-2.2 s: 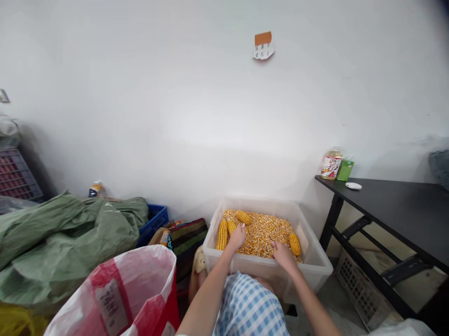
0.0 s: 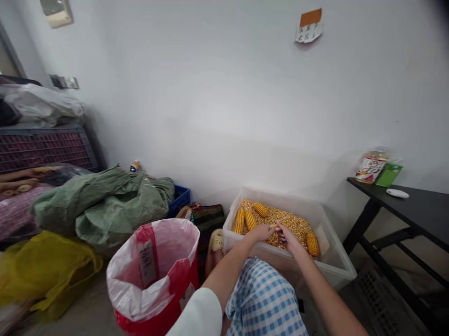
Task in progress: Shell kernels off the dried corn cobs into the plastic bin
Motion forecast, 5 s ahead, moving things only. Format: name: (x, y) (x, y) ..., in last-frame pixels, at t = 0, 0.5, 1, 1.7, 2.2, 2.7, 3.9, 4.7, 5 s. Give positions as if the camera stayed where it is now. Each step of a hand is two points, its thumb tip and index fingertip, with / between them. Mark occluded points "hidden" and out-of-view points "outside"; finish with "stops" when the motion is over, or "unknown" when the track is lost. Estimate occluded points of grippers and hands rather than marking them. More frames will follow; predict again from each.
short partly shelled corn cob: (272, 228) (270, 206) (270, 199) (271, 188) (272, 194) (267, 192) (266, 193) (266, 197) (267, 196)
small green-handled screwdriver: hidden (275, 205) (276, 202) (276, 197) (277, 194) (280, 191) stops
left hand: (278, 229)/(272, 237) (272, 208)/(270, 217) (270, 194)/(269, 199) (271, 181)/(273, 187) (271, 189)/(273, 194) (264, 184)/(271, 191) (266, 186)/(270, 190) (269, 190)/(272, 194) (269, 189)/(272, 193)
right hand: (277, 221)/(279, 233) (272, 200)/(275, 209) (274, 195)/(273, 201) unknown

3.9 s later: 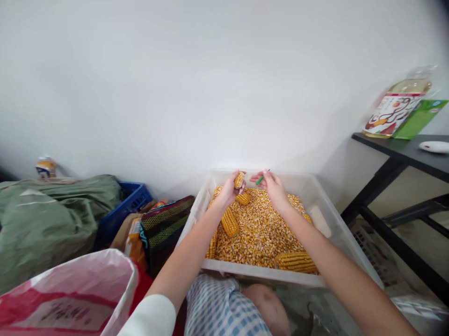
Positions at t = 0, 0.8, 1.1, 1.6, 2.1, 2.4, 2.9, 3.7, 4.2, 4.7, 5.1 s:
short partly shelled corn cob: (239, 180) (240, 186) (241, 185) (241, 185) (243, 188) (245, 187) (245, 187) (239, 186) (240, 188) (238, 182) (241, 194)
small green-handled screwdriver: (260, 179) (261, 177) (262, 177) (263, 176) (260, 181) (260, 180) (261, 180) (258, 179) (258, 183) (181, 200) outside
red bag with white lining: (74, 299) (74, 299) (74, 299) (74, 299) (74, 299) (74, 299) (74, 299) (74, 299) (74, 299) (74, 299) outside
left hand: (238, 170)/(245, 174) (243, 175)/(248, 180) (242, 174)/(249, 178) (244, 175)/(250, 179) (248, 179)/(248, 183) (249, 178)/(251, 184) (247, 175)/(251, 186) (243, 176)/(245, 186) (245, 178)/(246, 186) (237, 176)/(242, 180) (243, 190)/(242, 194)
right hand: (262, 170)/(259, 175) (259, 174)/(254, 178) (264, 174)/(259, 176) (264, 173)/(258, 178) (256, 179)/(251, 183) (256, 177)/(254, 183) (259, 176)/(255, 184) (257, 177)/(251, 182) (255, 179)/(250, 184) (168, 205)/(168, 205) outside

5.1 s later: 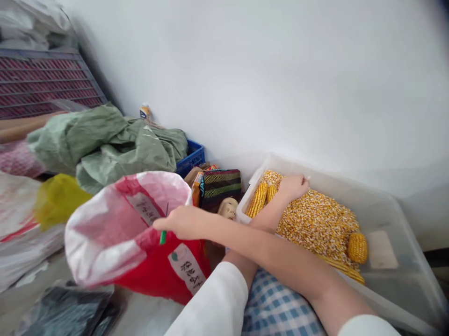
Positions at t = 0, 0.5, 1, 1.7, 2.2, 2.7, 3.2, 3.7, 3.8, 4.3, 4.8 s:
short partly shelled corn cob: (304, 182) (304, 185) (297, 185) (304, 178) (313, 170) (312, 175) (314, 177) (321, 179) (321, 180) (315, 179) (316, 181)
small green-handled screwdriver: (165, 227) (192, 259) (200, 198) (333, 162) (348, 173) (330, 183) (334, 187) (326, 191) (324, 193) (331, 187) (329, 189)
red bag with white lining: (137, 238) (164, 261) (169, 252) (192, 212) stops
left hand: (310, 179)/(303, 183) (309, 184)/(300, 187) (303, 185)/(295, 187) (309, 167)/(312, 176) (321, 160)/(322, 169) (318, 164)/(320, 172) (316, 165)/(319, 172) (326, 170)/(323, 178) (327, 171)/(322, 179) (316, 166)/(320, 175) (318, 167)/(322, 178)
right hand: (174, 232)/(159, 237) (199, 261)/(193, 269) (208, 208)/(204, 200) (330, 156)/(319, 164) (352, 169)/(340, 173) (329, 182)/(321, 178) (326, 185)/(322, 191) (319, 191)/(320, 196) (317, 192)/(317, 196) (326, 186)/(321, 192) (323, 189)/(320, 196)

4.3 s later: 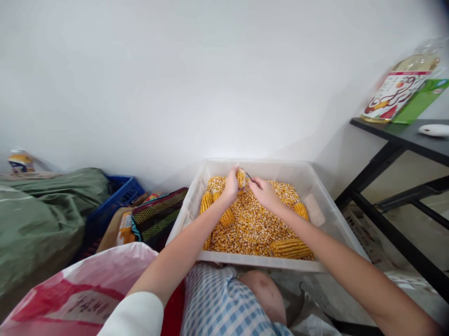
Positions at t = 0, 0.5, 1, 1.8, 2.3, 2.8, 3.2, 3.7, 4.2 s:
right hand: (248, 183)/(248, 189) (245, 188)/(248, 194) (243, 192)/(246, 196) (252, 183)/(249, 190) (247, 190)/(250, 197) (254, 182)/(251, 188) (249, 186)/(249, 192) (248, 191)/(251, 194) (250, 188)/(251, 193)

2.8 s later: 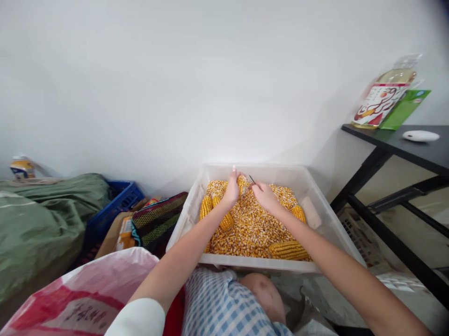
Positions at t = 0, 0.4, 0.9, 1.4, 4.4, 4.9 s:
right hand: (252, 185)/(250, 192) (247, 189)/(248, 195) (246, 194)/(249, 198) (249, 191)/(250, 197) (247, 187)/(248, 194) (245, 193)/(251, 198)

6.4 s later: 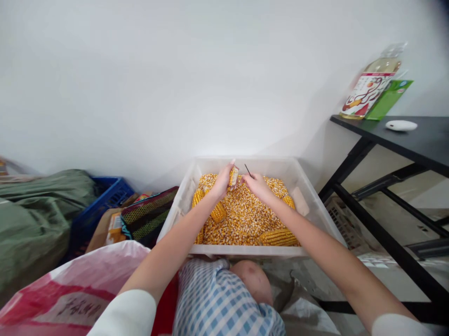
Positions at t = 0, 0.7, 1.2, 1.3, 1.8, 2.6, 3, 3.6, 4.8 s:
small green-handled screwdriver: (251, 175) (248, 176) (248, 176) (248, 175) (247, 176) (242, 177) (249, 172) (242, 180) (243, 182)
right hand: (244, 177)/(243, 182) (239, 177)/(240, 185) (242, 179)/(244, 185) (242, 178)/(243, 184) (240, 180)/(244, 185) (238, 170)/(239, 183) (246, 165)/(243, 180) (236, 180)/(235, 185) (237, 178)/(236, 188)

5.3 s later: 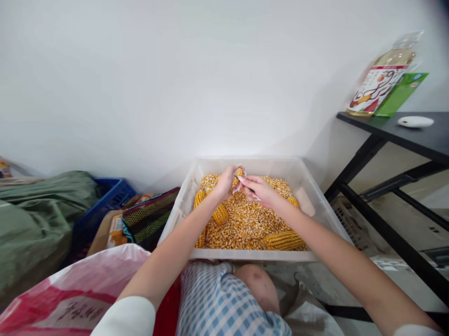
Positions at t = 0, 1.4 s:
left hand: (238, 166)/(246, 173) (246, 179)/(243, 184)
right hand: (241, 180)/(241, 189) (248, 188)/(249, 187)

